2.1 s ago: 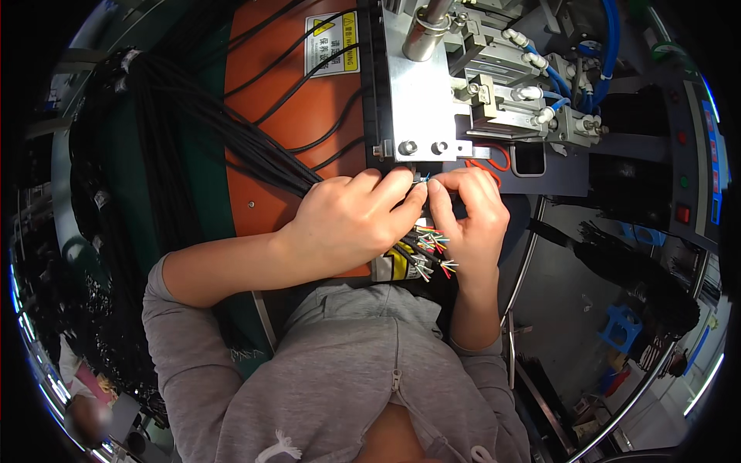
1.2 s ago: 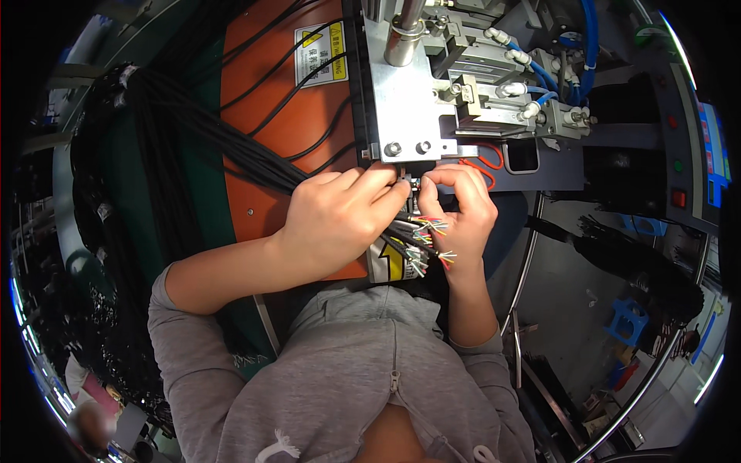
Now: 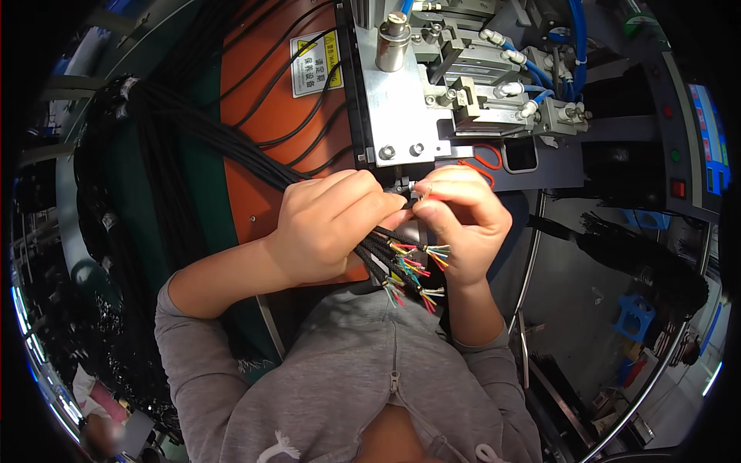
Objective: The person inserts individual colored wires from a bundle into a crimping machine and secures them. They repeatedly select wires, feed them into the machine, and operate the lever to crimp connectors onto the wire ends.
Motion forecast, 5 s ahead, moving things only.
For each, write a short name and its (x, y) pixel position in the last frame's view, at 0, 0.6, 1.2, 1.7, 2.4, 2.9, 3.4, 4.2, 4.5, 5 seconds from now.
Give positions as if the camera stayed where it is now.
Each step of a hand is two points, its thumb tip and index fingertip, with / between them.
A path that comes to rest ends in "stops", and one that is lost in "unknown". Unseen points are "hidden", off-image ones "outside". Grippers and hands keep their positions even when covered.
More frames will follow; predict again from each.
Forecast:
bunch of black cables with colored wire ends: (271, 170) (279, 180) (276, 184) (277, 176) (270, 175) (269, 182) (276, 183) (274, 178) (274, 176) (272, 171)
left hand: (396, 215)/(392, 205) (386, 215)/(411, 198) (384, 205)/(410, 189) (376, 207)/(390, 191) (397, 220)/(403, 195) (386, 220)/(381, 211) (387, 212)/(415, 198) (387, 205)/(405, 188) (382, 205)/(396, 189) (371, 216)/(383, 196)
right hand: (407, 206)/(424, 188) (431, 203)/(434, 192) (424, 185)/(428, 189) (416, 175)/(422, 178) (415, 203)/(431, 189) (412, 200)/(427, 199) (429, 189)/(432, 186) (421, 179)/(419, 186) (419, 181)/(425, 177) (399, 223)/(397, 210)

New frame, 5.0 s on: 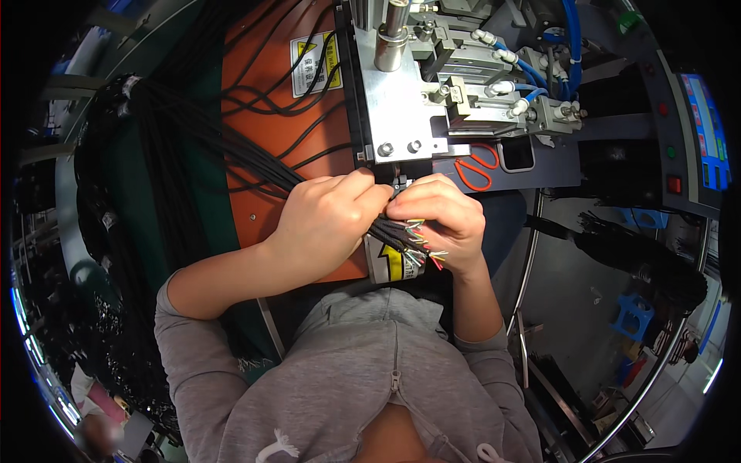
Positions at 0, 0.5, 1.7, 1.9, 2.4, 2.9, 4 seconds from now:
bunch of black cables with colored wire ends: (272, 170) (270, 169) (279, 171) (280, 175) (281, 184) (281, 180) (279, 168)
left hand: (369, 214)/(381, 194) (394, 215)/(399, 192) (395, 217)/(402, 197) (387, 211)/(408, 188) (382, 212)/(404, 188) (386, 205)/(406, 187) (399, 226)/(415, 193)
right hand: (398, 220)/(396, 208) (414, 209)/(416, 194) (417, 208)/(425, 197) (427, 193)/(434, 191) (423, 190)/(426, 191) (422, 183)/(424, 180) (408, 225)/(423, 209)

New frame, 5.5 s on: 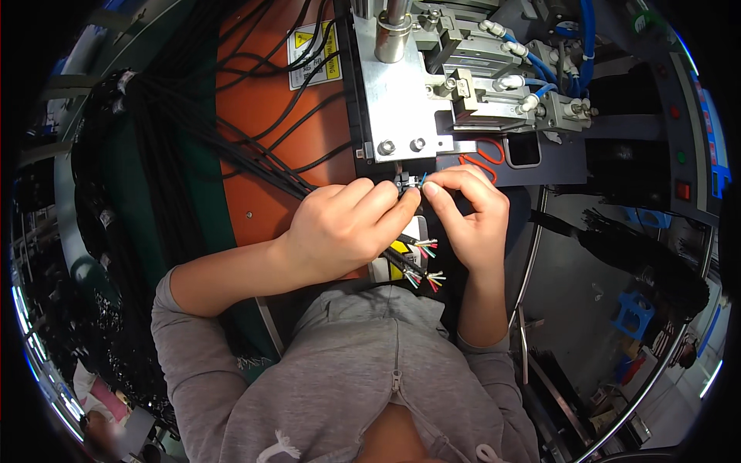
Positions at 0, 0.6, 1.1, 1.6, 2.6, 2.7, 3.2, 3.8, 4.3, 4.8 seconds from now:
bunch of black cables with colored wire ends: (278, 176) (275, 175) (268, 170) (268, 162) (273, 174) (273, 174) (274, 176) (266, 170) (270, 163) (271, 167)
left hand: (384, 209)/(414, 190) (382, 205)/(406, 181) (370, 203)/(377, 182) (398, 222)/(406, 193) (384, 214)/(416, 195) (382, 210)/(415, 190) (382, 203)/(408, 185) (358, 204)/(370, 181) (399, 212)/(404, 189) (384, 203)/(393, 192)
right hand: (428, 185)/(433, 183) (424, 180)/(422, 185) (422, 201)/(423, 192) (414, 211)/(437, 198) (433, 190)/(437, 190) (427, 180)/(431, 179) (423, 180)/(426, 185) (429, 181)/(437, 173) (412, 193)/(427, 179) (414, 198)/(432, 203)

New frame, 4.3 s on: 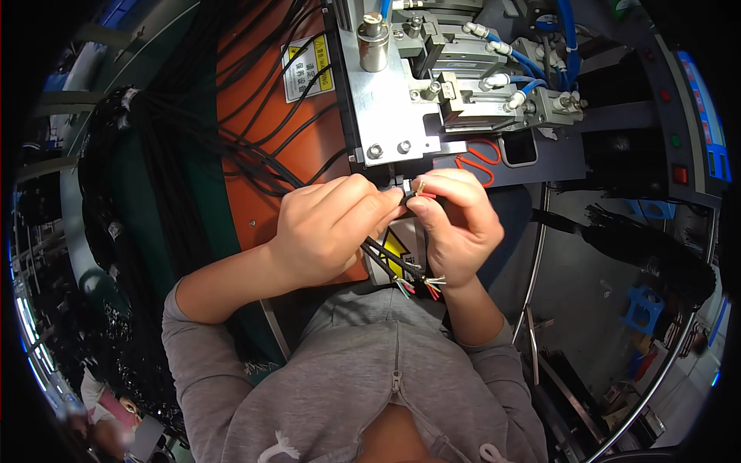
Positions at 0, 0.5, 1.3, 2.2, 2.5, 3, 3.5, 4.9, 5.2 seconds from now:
bunch of black cables with colored wire ends: (269, 174) (270, 177) (274, 189) (281, 172) (284, 170) (277, 176) (269, 186) (268, 188) (263, 182)
left hand: (393, 215)/(396, 192) (380, 207)/(387, 196) (378, 206)/(406, 187) (374, 208)/(375, 199) (399, 211)/(405, 192) (401, 222)/(409, 206) (387, 221)/(391, 208) (381, 206)/(394, 185) (360, 207)/(369, 188)
right hand: (405, 196)/(419, 181) (409, 201)/(427, 205) (417, 182)/(422, 187) (418, 232)/(430, 209) (439, 225)/(451, 214) (438, 192)/(448, 176) (418, 202)/(434, 202) (421, 178)/(426, 178) (419, 224)/(419, 207)

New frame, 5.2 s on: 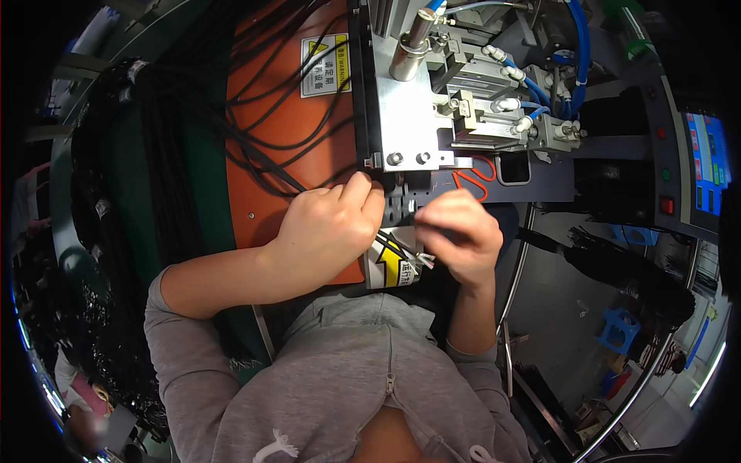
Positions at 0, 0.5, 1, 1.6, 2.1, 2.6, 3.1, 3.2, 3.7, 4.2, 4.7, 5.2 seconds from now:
bunch of black cables with colored wire ends: (266, 174) (282, 167) (277, 168) (277, 173) (277, 176) (275, 186) (272, 177) (266, 176) (268, 164) (274, 163) (266, 176) (271, 180)
left hand: (361, 209)/(372, 191) (393, 226)/(403, 208) (389, 223)/(402, 209) (385, 225)/(414, 204) (394, 221)/(418, 212) (383, 215)/(410, 197) (387, 210)/(406, 194) (383, 208)/(400, 193) (382, 220)/(403, 195) (398, 220)/(401, 208) (383, 213)/(404, 198) (383, 221)/(410, 197)
right hand: (417, 231)/(422, 216) (416, 216)/(442, 199) (418, 218)/(429, 212) (431, 208)/(436, 205) (425, 209)/(435, 209) (421, 197)/(425, 200) (423, 190)/(420, 195) (420, 185)/(423, 187) (400, 245)/(413, 228) (410, 215)/(425, 202) (420, 209)/(428, 209) (423, 196)/(426, 197)

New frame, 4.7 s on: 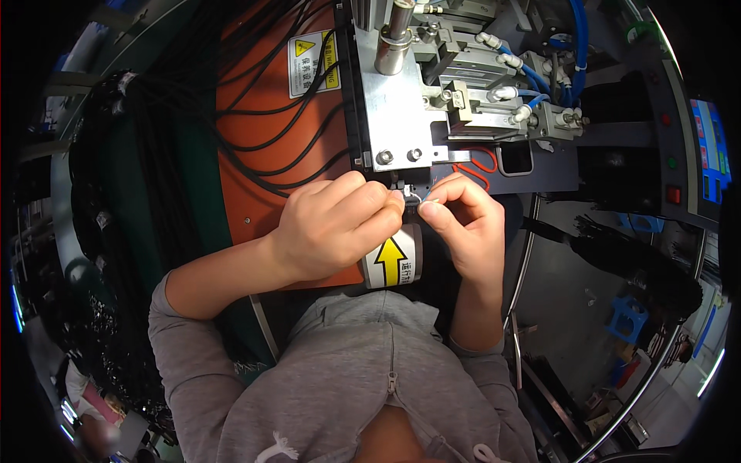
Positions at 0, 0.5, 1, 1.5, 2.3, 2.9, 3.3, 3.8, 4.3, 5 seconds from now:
bunch of black cables with colored wire ends: (261, 179) (266, 183) (268, 180) (265, 178) (273, 145) (263, 50) stops
bunch of black cables with colored wire ends: (166, 205) (166, 205) (166, 205) (166, 205) (166, 205) (204, 195) (209, 200) (178, 238) (255, 167) (253, 175)
left hand: (379, 213)/(399, 196) (381, 220)/(408, 195) (382, 212)/(397, 192) (381, 210)/(409, 192) (327, 198)/(328, 190) (175, 106)/(184, 129) (181, 140)/(185, 127) (159, 204)/(163, 176) (340, 222)/(379, 201) (351, 233)/(384, 203)
right hand: (418, 206)/(426, 206) (421, 192)/(424, 193) (418, 190)/(420, 192) (419, 186)/(420, 189) (471, 177)/(472, 176) (176, 149)/(203, 120) (184, 159)/(186, 154) (168, 195)/(160, 180) (410, 242)/(354, 251) (382, 251)/(379, 241)

